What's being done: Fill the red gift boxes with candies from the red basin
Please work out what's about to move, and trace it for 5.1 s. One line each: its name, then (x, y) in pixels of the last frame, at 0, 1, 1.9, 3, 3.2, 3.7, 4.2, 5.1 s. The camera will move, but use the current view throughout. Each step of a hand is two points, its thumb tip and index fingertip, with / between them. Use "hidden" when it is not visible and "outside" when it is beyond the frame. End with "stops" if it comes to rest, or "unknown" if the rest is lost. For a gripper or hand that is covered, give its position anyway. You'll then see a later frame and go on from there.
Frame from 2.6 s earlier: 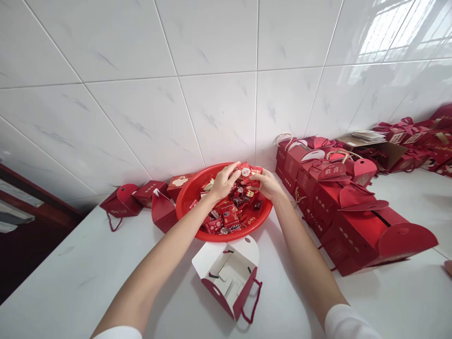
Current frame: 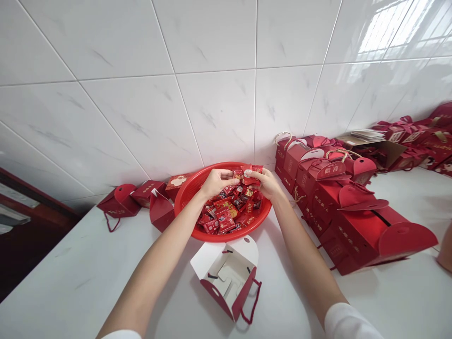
bunch of red candy packets with round white and gold emblems: (249, 175) (232, 218) (226, 228) (229, 231) (229, 229) (227, 231) (230, 230) (221, 280)
left hand: (242, 181)/(240, 177) (204, 230)/(209, 218) (203, 240)/(204, 225) (206, 244)/(210, 230) (206, 243)/(210, 230) (202, 244)/(209, 235) (205, 239)/(205, 219) (205, 329)/(210, 281)
right hand: (245, 173)/(246, 172) (228, 233)/(237, 222) (224, 241)/(233, 231) (225, 241)/(233, 238) (225, 242)/(232, 235) (223, 247)/(228, 237) (227, 251)/(233, 234) (213, 257)/(222, 257)

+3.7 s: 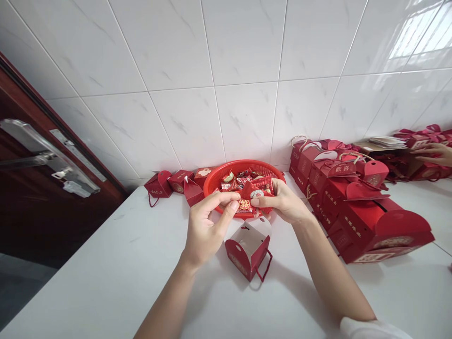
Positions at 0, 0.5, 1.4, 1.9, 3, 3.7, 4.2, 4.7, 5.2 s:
small red gift box with white lining and cord handle: (247, 251) (247, 251) (249, 253) (252, 258) (265, 261) stops
bunch of red candy packets with round white and gold emblems: (253, 196) (254, 197) (244, 235) (264, 261) stops
left hand: (236, 202)/(240, 198) (236, 201)/(235, 191) (230, 267)/(232, 243) (230, 274)/(234, 247) (241, 212)/(241, 217) (243, 213)/(252, 208) (246, 218)/(253, 212) (248, 214)/(252, 211) (260, 219)/(254, 208)
right hand: (250, 204)/(252, 202) (252, 209)/(256, 202) (240, 217)/(245, 221) (251, 238)/(246, 232) (279, 195)/(278, 192) (261, 182)/(258, 180) stops

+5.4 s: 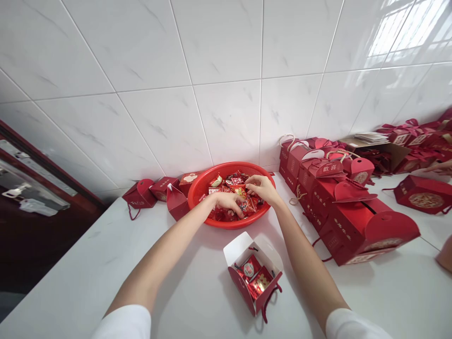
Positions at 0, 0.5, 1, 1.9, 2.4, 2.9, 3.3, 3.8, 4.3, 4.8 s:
left hand: (245, 221)/(239, 209) (241, 204)/(242, 190) (221, 192)/(228, 182) (225, 211)/(227, 202) (229, 215)/(231, 200) (228, 209)/(230, 204) (224, 205)/(231, 195) (222, 208)/(224, 193) (223, 221)/(225, 208) (227, 195)/(228, 192)

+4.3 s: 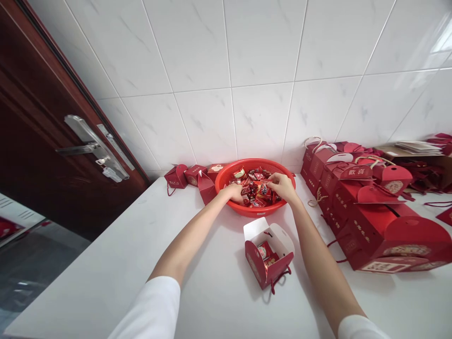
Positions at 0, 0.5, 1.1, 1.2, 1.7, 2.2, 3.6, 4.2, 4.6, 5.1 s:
left hand: (242, 208)/(244, 197) (248, 185)/(249, 183) (245, 182)/(246, 169) (246, 182)/(246, 169) (246, 181)/(247, 170) (242, 196)/(245, 192) (244, 178)/(244, 174) (234, 189)/(239, 185) (241, 181)/(243, 178) (244, 178)/(244, 175)

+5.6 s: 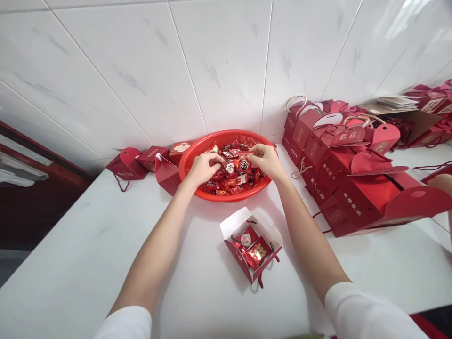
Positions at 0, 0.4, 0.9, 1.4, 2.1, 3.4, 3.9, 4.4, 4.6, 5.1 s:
small red gift box with white lining and cord handle: (251, 246) (251, 246) (251, 246) (251, 246) (251, 246) (248, 241) (247, 244) (249, 246) (241, 246) (241, 250)
bunch of small red and dark wrapped candies: (239, 165) (238, 168) (238, 169) (237, 169) (245, 185) (244, 243) hidden hidden hidden hidden
left hand: (219, 166)/(225, 164) (220, 175)/(227, 172) (218, 167)/(226, 163) (211, 157)/(216, 151) (238, 217)/(230, 211) (230, 247)/(241, 208) (234, 266)/(242, 251) (243, 248)/(256, 229) (241, 249)/(242, 230) (242, 249)/(243, 217)
right hand: (247, 157)/(249, 157) (245, 163)/(247, 162) (244, 161)/(246, 162) (244, 159)/(245, 159) (250, 204)/(246, 200) (268, 250)/(263, 219) (262, 234)/(262, 209) (266, 245)/(268, 240) (269, 245)/(270, 238) (272, 236)/(275, 230)

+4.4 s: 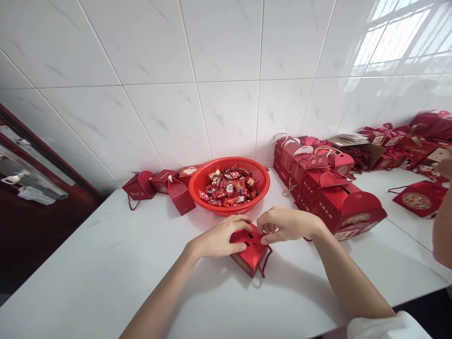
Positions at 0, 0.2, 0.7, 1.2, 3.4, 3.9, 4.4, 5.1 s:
small red gift box with white lining and cord handle: (249, 250) (242, 250) (243, 248) (255, 235) (373, 217) (369, 199) (365, 178) (365, 178)
left hand: (244, 248)/(254, 233) (243, 249)/(243, 236) (244, 247)/(244, 224) (252, 234)/(254, 197) (229, 202)/(229, 201) (218, 194)/(218, 190) (145, 178)/(141, 176) unknown
right hand: (263, 244)/(264, 242) (266, 247)/(267, 243) (265, 226)/(268, 227) (246, 222)/(251, 210) (334, 169)/(361, 169) (342, 190)/(334, 174) (249, 270)/(241, 269) (246, 252)/(243, 254)

